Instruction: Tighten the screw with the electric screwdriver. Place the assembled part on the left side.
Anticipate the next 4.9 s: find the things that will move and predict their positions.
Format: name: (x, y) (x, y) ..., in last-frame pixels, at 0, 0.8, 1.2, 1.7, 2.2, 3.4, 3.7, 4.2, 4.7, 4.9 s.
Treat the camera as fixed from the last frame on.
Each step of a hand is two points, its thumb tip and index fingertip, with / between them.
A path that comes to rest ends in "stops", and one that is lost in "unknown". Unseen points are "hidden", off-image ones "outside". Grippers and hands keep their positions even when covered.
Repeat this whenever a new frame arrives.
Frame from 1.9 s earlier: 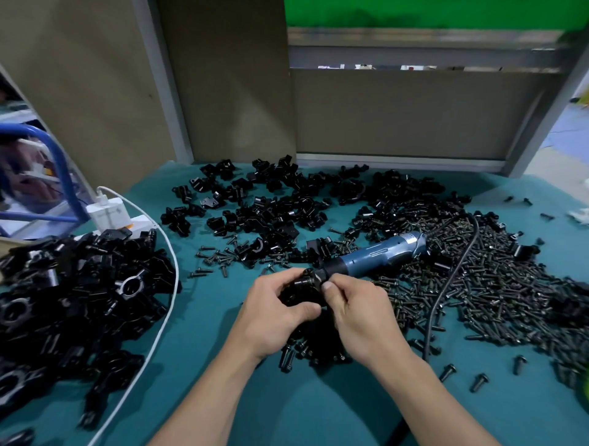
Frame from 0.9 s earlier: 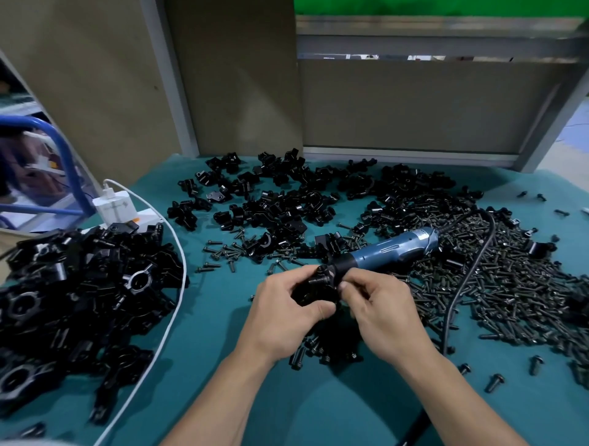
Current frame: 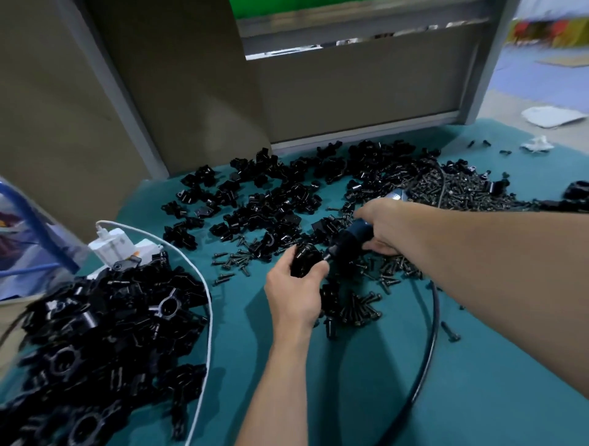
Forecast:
blue electric screwdriver: (363, 229) (402, 194) (395, 189) (389, 176) (386, 182) (386, 181) (379, 198) (359, 220) (355, 238) (355, 238)
black plastic ring clamp: (306, 260) (306, 260) (305, 259) (300, 262) (300, 262) (311, 260) (267, 252) (253, 270) (93, 281) hidden
left hand: (324, 258)/(294, 241) (327, 260)/(319, 254) (324, 259)/(321, 259) (322, 254)/(300, 251) (318, 253)/(294, 252) (323, 252)/(325, 264) (277, 250)/(279, 248) (270, 272)/(249, 255) (146, 333)/(19, 321) (119, 348)/(8, 354)
right hand: (349, 221)/(363, 227) (383, 182)/(394, 180) (376, 177)/(389, 176) (364, 170)/(376, 165) (362, 177)/(375, 175) (372, 173)/(369, 158) (376, 173)/(369, 179) (343, 218)/(367, 196) (69, 299)/(68, 291) (61, 336)/(66, 325)

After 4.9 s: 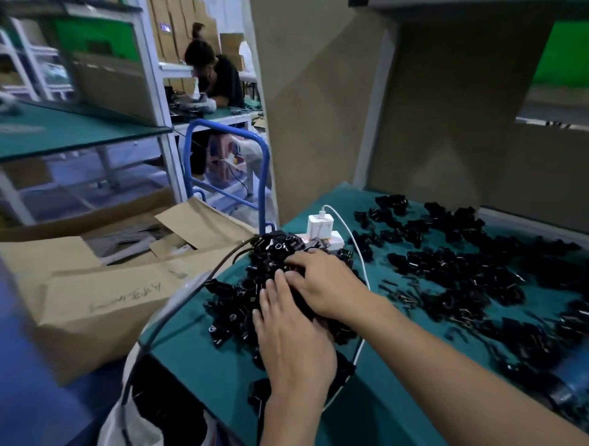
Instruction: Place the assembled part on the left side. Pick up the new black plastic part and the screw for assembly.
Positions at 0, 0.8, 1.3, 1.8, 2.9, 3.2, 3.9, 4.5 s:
black plastic clamp half: hidden hidden (512, 289) (538, 305) (479, 295) (506, 308) (493, 300) (509, 305)
black plastic clamp half: hidden hidden hidden hidden hidden (538, 303) (507, 298) (517, 302)
left hand: (309, 305)/(265, 265) (469, 300)/(447, 270) (525, 310)/(516, 263) (529, 309)/(540, 276) (475, 291)/(489, 288) (515, 336)/(509, 328) (502, 327)/(512, 308) (515, 335)/(516, 322)
right hand: (285, 271)/(285, 264) (462, 283)/(465, 265) (530, 285)/(524, 280) (547, 319)/(555, 311) (546, 303)/(539, 299) (544, 302)/(534, 289) (520, 293)/(499, 285) (512, 321)/(510, 288)

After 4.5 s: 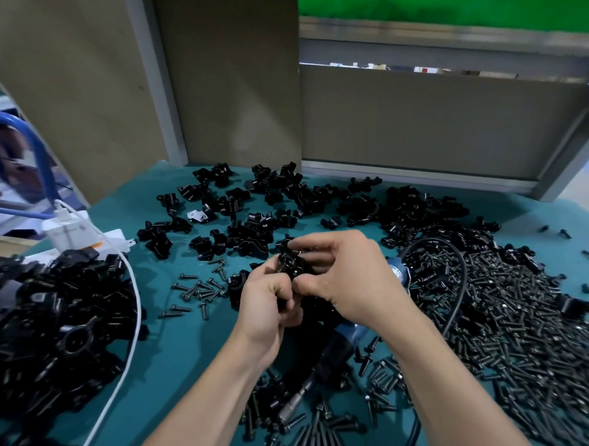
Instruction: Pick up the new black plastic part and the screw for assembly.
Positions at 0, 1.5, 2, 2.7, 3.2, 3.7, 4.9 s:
black plastic clamp half: (286, 269) (281, 262) (293, 266) (294, 270) (303, 276) (302, 277) (299, 274)
black plastic clamp half: (294, 262) (286, 255) (296, 259) (300, 263) (311, 270) stops
dark metal screw: hidden (297, 254) (304, 255) (308, 265) (318, 276) hidden (315, 274)
left hand: (291, 303)/(298, 284) (287, 252)/(294, 246) (297, 256)/(305, 249) (306, 272)/(301, 248) (309, 278)/(312, 255) (309, 287)/(319, 258) (310, 281)/(303, 256)
right hand: (293, 286)/(287, 248) (298, 252)/(310, 255) (314, 255)/(310, 253) (311, 261)/(312, 268) (324, 279)/(318, 280) (322, 259)/(330, 296) (319, 272)/(316, 282)

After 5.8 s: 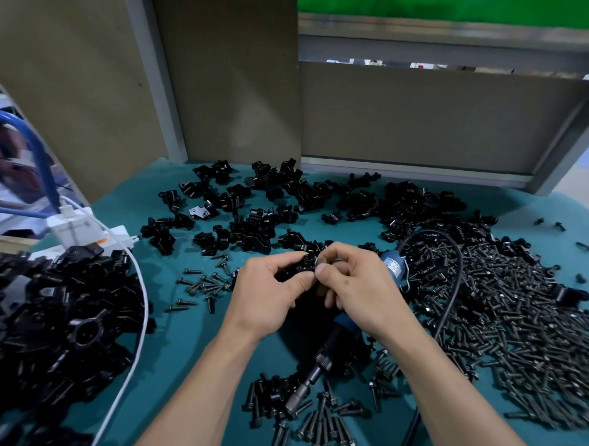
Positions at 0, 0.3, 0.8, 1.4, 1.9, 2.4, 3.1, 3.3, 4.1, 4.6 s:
black plastic clamp half: (300, 268) (302, 270) (265, 255) (257, 253) (260, 249) (272, 257) (285, 264) (288, 264) stops
black plastic clamp half: (308, 262) (310, 264) (271, 251) (261, 247) (263, 243) (276, 252) (294, 262) stops
left hand: (311, 273)/(307, 252) (312, 276)/(306, 253) (256, 242)/(269, 247) (271, 253)/(267, 245) (273, 254)/(273, 248) (282, 262)/(287, 255) (296, 271)/(300, 255) (299, 274)/(302, 256) (305, 282)/(308, 256) (306, 279)/(310, 255)
right hand: (318, 263)/(318, 277) (320, 263)/(321, 284) (278, 336)/(289, 336) (301, 333)/(289, 314) (304, 313)/(295, 315) (318, 316)/(305, 310) (316, 262)/(313, 252) (326, 262)/(319, 253) (320, 263)/(316, 263) (316, 266)/(315, 273)

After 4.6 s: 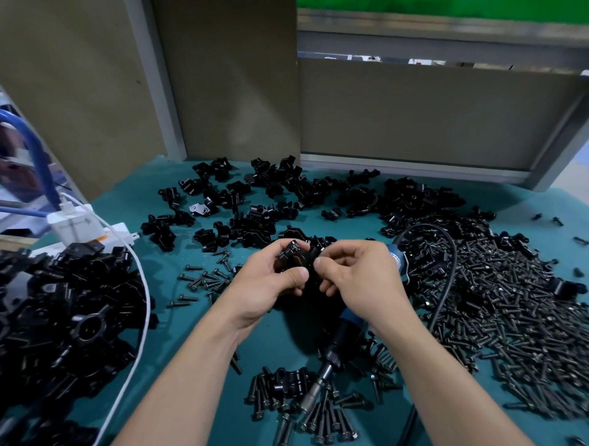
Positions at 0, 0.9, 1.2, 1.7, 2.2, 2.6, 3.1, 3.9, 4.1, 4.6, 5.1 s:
black plastic clamp half: (293, 260) (296, 267) (293, 261) (296, 259) (298, 263) (300, 266) (299, 266) (303, 268) (305, 265) (303, 265) (301, 260)
black plastic clamp half: (299, 257) (303, 263) (299, 257) (301, 256) (304, 259) (305, 263) (304, 262) (309, 264) (310, 261) (308, 261) (307, 257)
left hand: (307, 274)/(311, 250) (313, 283)/(316, 256) (307, 276)/(311, 251) (311, 277)/(317, 250) (315, 280)/(319, 255) (318, 282)/(319, 260) (314, 284)/(317, 260) (317, 283)/(320, 254) (319, 281)/(318, 251) (317, 284)/(318, 249) (315, 278)/(317, 247)
right hand: (317, 261)/(316, 267) (321, 262)/(318, 265) (314, 262)/(316, 268) (327, 252)/(325, 253) (316, 256)/(322, 270) (323, 261)/(323, 273) (317, 257)/(330, 284) (322, 264)/(324, 280) (323, 254)/(334, 282) (325, 260)/(338, 287) (326, 262)/(330, 281)

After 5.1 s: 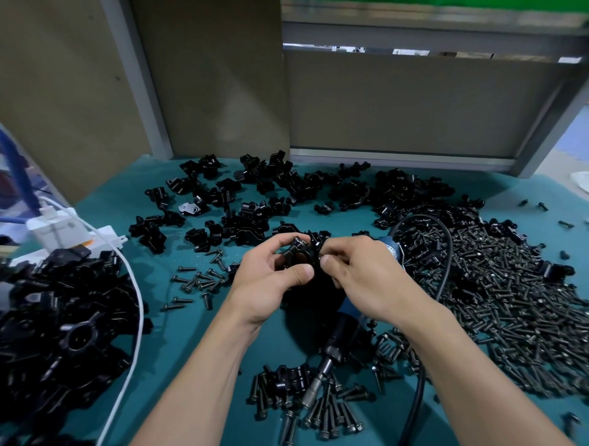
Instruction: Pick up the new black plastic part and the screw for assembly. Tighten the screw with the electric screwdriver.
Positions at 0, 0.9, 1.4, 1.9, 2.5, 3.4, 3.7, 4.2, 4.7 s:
blue electric screwdriver: (352, 306) (368, 290) (405, 229) (421, 219) (415, 218) (406, 223) (405, 223) (402, 223) (405, 211)
black plastic clamp half: (297, 256) (288, 255) (300, 262) (305, 268) (302, 268) (296, 269) (296, 269) (294, 272) (291, 283)
black plastic clamp half: (303, 252) (294, 251) (305, 258) (311, 264) (308, 265) (301, 266) (301, 266) (299, 268) (297, 280)
left hand: (312, 274)/(312, 242) (302, 260)/(302, 250) (311, 271)/(312, 251) (319, 279)/(325, 256) (315, 282)/(320, 252) (320, 263)/(312, 250) (318, 274)/(312, 262) (308, 265)/(313, 264) (290, 264)/(301, 261)
right hand: (323, 256)/(327, 276) (358, 290)/(369, 296) (379, 204)/(386, 209) (394, 200)/(408, 203) (384, 202)/(400, 205) (371, 208)/(387, 210) (371, 208)/(387, 210) (372, 206)/(388, 206) (380, 189)/(387, 181)

